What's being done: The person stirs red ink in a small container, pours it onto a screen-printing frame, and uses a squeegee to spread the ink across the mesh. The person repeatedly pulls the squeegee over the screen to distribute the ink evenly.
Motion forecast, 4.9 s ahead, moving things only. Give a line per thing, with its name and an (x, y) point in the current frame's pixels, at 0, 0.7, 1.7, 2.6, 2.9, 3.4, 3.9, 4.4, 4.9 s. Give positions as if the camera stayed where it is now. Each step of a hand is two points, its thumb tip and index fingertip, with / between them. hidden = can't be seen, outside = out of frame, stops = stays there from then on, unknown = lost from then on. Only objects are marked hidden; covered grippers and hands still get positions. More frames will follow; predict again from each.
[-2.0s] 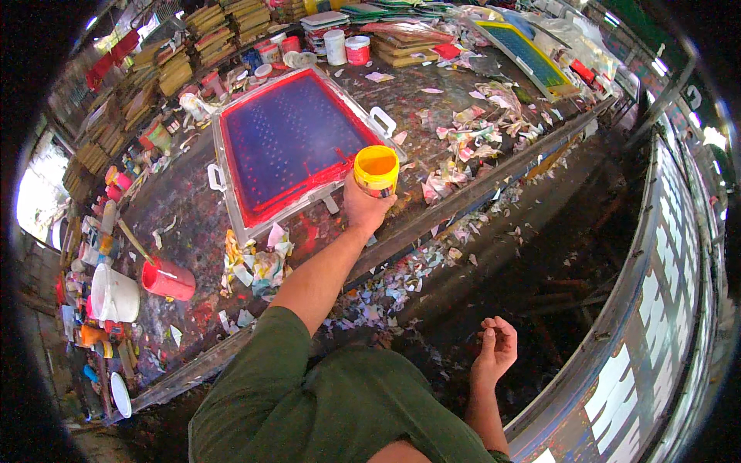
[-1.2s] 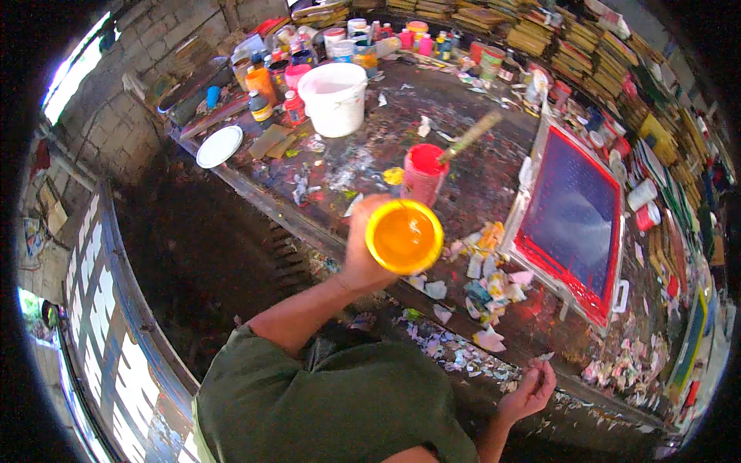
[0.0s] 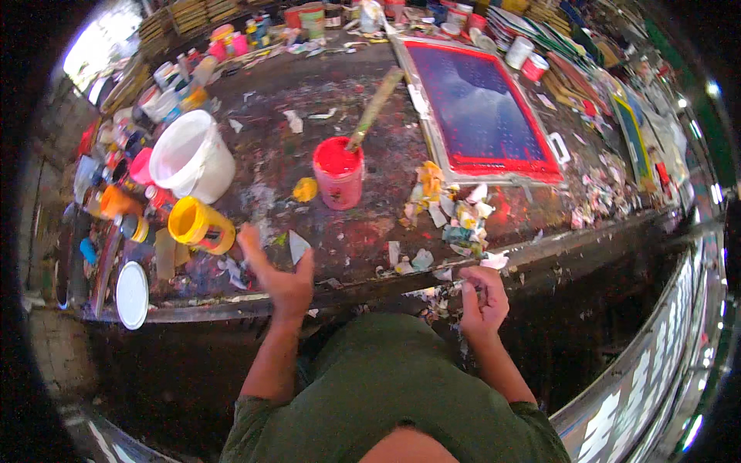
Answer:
left hand: (304, 253)/(244, 233) (379, 189)/(460, 190) (608, 241)/(615, 214) (595, 211)/(594, 188) (600, 203)/(596, 191) (607, 174)/(605, 164) (614, 173)/(607, 156) (576, 185)/(572, 179) (494, 191)/(488, 193)
right hand: (467, 285)/(468, 272) (502, 298)/(506, 287) (603, 354)/(606, 351) (634, 267)/(637, 263) (643, 241)/(645, 238) (645, 240)/(647, 237) (643, 226)/(643, 223) (626, 211)/(629, 209) (601, 226)/(603, 219)

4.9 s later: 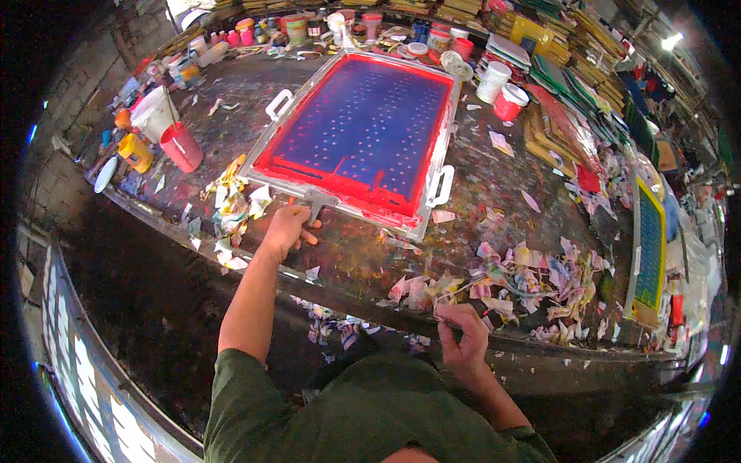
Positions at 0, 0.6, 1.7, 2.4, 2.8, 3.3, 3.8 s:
blue mesh screen frame with red border: (361, 133) (369, 130) (379, 189) stops
wooden stirring stick: (171, 110) (171, 110) (171, 110) (171, 110) (171, 110) (205, 101) (209, 101)
left hand: (305, 210)/(313, 214) (322, 194)/(330, 202) (308, 323)/(309, 309) (183, 278)/(190, 282) (171, 238)/(147, 217) (202, 167)/(186, 144) (202, 165)/(197, 142)
right hand: (441, 324)/(442, 313) (469, 318)/(471, 308) (384, 372)/(384, 364) (281, 340)/(273, 331) (281, 313)/(277, 301) (250, 313)/(254, 295) (229, 325)/(244, 315)

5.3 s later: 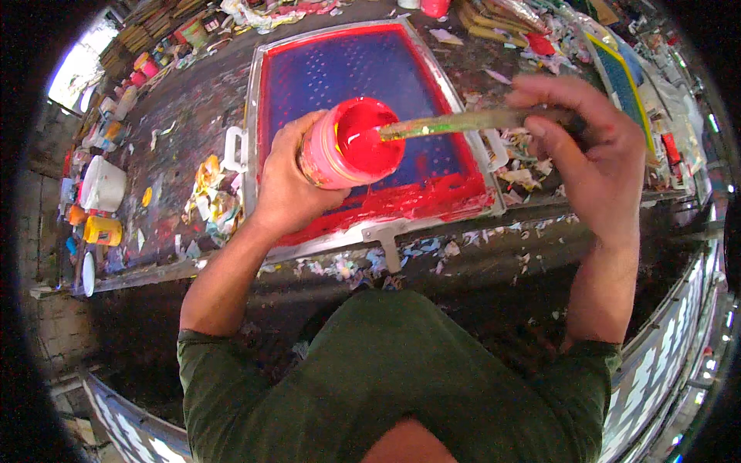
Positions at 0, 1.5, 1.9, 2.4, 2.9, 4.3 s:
red ink jar: (351, 144) (454, 160) (421, 164) (327, 188) (253, 212) (413, 151)
wooden stirring stick: (463, 123) (567, 163) (541, 162) (457, 167) (349, 191) (554, 174)
left hand: (344, 181)/(323, 115) (427, 174)/(447, 126) (394, 178)/(410, 129) (301, 201)/(305, 152) (235, 229)/(225, 183) (389, 169)/(403, 117)
right hand: (533, 118)/(520, 72) (620, 175)/(615, 169) (601, 172)/(596, 165) (545, 169)/(534, 164) (444, 180)/(427, 177) (611, 193)/(608, 186)

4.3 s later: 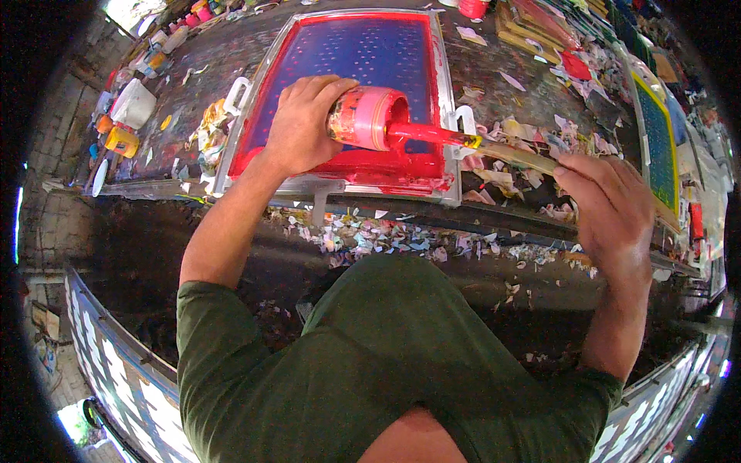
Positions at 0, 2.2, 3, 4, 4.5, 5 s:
red ink jar: (368, 118) (352, 82) (168, 108) (167, 128) stops
wooden stirring stick: (486, 146) (390, 28) (158, 66) (152, 88) stops
left hand: (341, 130)/(355, 81) (374, 125)/(340, 72) (191, 112)/(169, 110) (160, 163)/(147, 161) (153, 185)/(159, 158) (166, 193)/(173, 166)
right hand: (574, 192)/(566, 176) outside (475, 80)/(459, 45) (534, 174)/(544, 152) (514, 149)/(521, 125) (537, 79)/(537, 69)

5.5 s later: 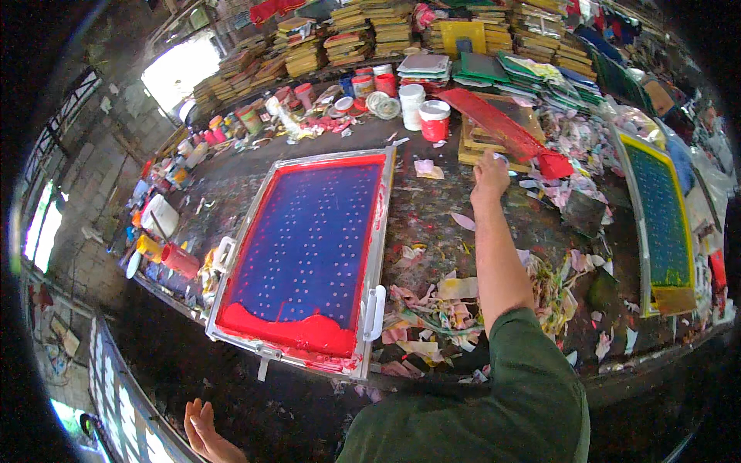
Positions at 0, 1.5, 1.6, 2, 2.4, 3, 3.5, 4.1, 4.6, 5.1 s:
blue mesh screen frame with red border: (307, 252) (307, 252) (307, 252) (307, 252) (307, 252) (307, 252) (306, 264) (305, 257) (421, 270) (623, 420)
red-stained wooden squeegee: (492, 122) (492, 121) (461, 145) (241, 245) (250, 327) (270, 341) (272, 342) (278, 343) (343, 426) outside
left hand: (193, 413)/(190, 401) (182, 408)/(176, 395) (176, 384)/(168, 372) (160, 324)/(163, 320) (166, 313)/(177, 299) (221, 264)/(215, 255) (234, 260)/(234, 260) (221, 249)/(223, 254) (254, 224)/(262, 213) (581, 315)/(586, 305)
right hand: (489, 151)/(494, 152) (531, 120)/(530, 109) (499, 123)/(504, 105) (265, 262)/(264, 239) (267, 331)/(261, 315) (278, 360)/(266, 339) (335, 329)/(338, 307) (380, 333)/(404, 305) outside/(525, 433) unknown

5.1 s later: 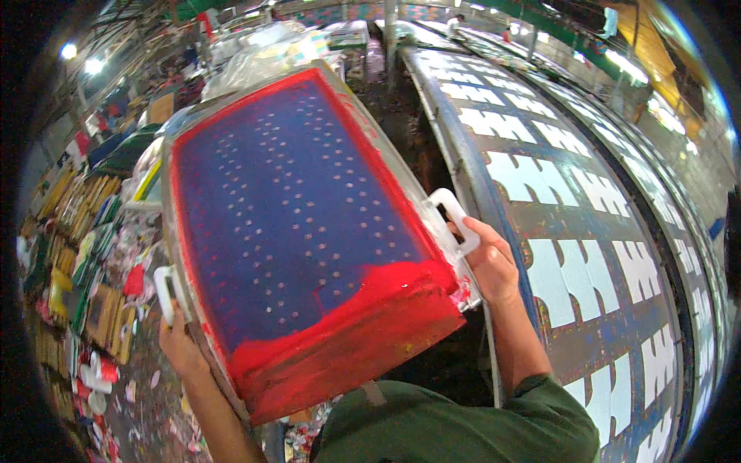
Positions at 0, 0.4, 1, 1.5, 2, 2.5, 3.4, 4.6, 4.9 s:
blue mesh screen frame with red border: (301, 229) (397, 175) (453, 118) (428, 85) (426, 65) (425, 59) (425, 47) stops
red-stained wooden squeegee: (353, 351) (399, 265) (439, 182) (421, 123) (417, 98) (417, 82) (415, 68) (414, 60) (412, 61)
left hand: (176, 309)/(175, 302) (282, 187)/(284, 183) (371, 102)/(382, 105) (371, 80)/(372, 77) (384, 62)/(385, 62) (391, 54)/(392, 54) (407, 45)/(408, 46) (428, 51)/(428, 52) (426, 51)/(427, 52)
right hand: (494, 252)/(462, 218) (543, 222)/(527, 197) (541, 157)/(542, 148) (490, 89)/(492, 90) (463, 63)/(471, 67) (453, 55)/(458, 58) (437, 48)/(446, 50) (425, 39)/(433, 44) (424, 42)/(431, 47)

